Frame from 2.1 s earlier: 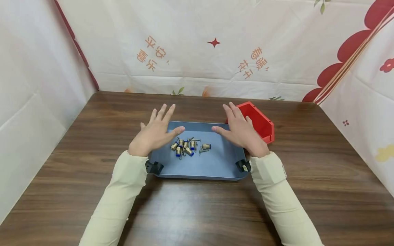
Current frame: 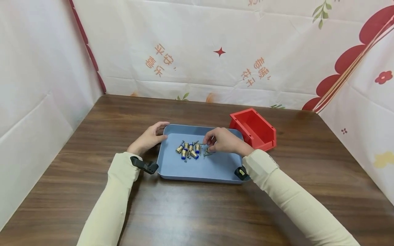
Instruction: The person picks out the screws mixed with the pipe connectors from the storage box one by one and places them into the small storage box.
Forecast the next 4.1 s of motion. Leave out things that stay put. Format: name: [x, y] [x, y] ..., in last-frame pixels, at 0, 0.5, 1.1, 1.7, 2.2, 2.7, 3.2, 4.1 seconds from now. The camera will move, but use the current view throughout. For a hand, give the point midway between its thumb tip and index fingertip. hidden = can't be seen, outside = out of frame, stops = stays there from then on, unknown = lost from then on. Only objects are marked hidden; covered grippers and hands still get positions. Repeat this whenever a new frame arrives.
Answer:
thin metal screw: [201, 144] [201, 144] [200, 143] [201, 143] [201, 144] [202, 144] [203, 141] [220, 135]
right hand: [212, 148] [210, 146] [208, 144] [207, 145] [208, 146] [208, 145] [211, 142] [228, 136]

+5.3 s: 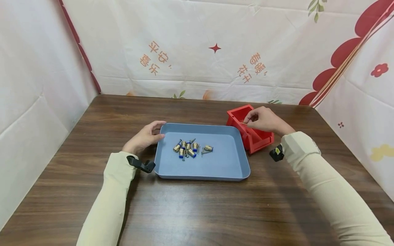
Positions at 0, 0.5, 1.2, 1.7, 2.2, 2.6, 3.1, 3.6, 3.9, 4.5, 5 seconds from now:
right hand: [253, 125] [257, 126] [254, 128] [255, 124] [246, 119] [233, 119] [223, 127] [218, 135] [216, 140] [213, 149] [212, 150]

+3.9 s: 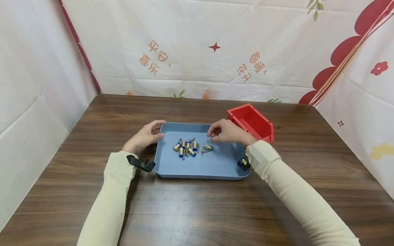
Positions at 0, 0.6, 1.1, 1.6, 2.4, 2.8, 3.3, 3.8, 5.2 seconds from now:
thin metal screw: [203, 149] [203, 149] [203, 149] [203, 149] [204, 148] [207, 146] [208, 141] [214, 135] [246, 122]
thin metal screw: [206, 152] [206, 152] [206, 152] [206, 152] [202, 151] [205, 153] [204, 175] stops
right hand: [215, 139] [213, 148] [212, 149] [211, 150] [211, 149] [212, 147] [216, 141] [223, 135] [256, 122]

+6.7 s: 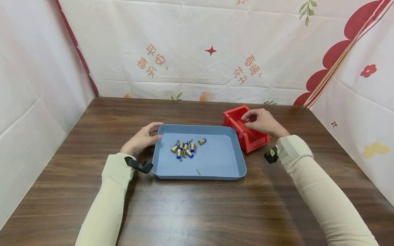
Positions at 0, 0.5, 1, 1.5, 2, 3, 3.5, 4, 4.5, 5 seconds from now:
thin metal screw: [198, 172] [198, 172] [198, 172] [198, 172] [198, 172] [200, 169] [198, 165] [199, 161] [201, 153] [207, 141]
right hand: [250, 123] [241, 124] [226, 131] [209, 142] [203, 157] [202, 171] [203, 165] [204, 159] [207, 150] [215, 140]

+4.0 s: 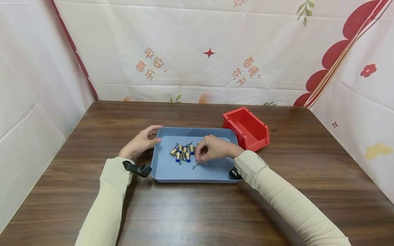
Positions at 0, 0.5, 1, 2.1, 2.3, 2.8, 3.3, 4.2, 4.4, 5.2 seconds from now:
thin metal screw: [196, 165] [198, 155] [205, 143] [236, 123] [239, 122] [244, 124] [245, 125] hidden hidden hidden
right hand: [203, 161] [206, 152] [214, 142] [246, 122] [249, 122] [254, 124] [255, 125] [252, 122] [249, 120] [219, 126]

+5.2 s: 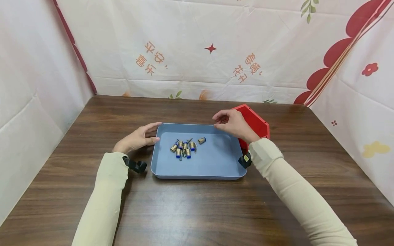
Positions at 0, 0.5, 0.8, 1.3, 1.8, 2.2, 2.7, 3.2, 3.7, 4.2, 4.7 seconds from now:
right hand: [220, 123] [208, 134] [204, 142] [202, 145] [201, 146] [200, 146] [202, 148] [203, 149] [203, 150] [205, 147] [211, 142]

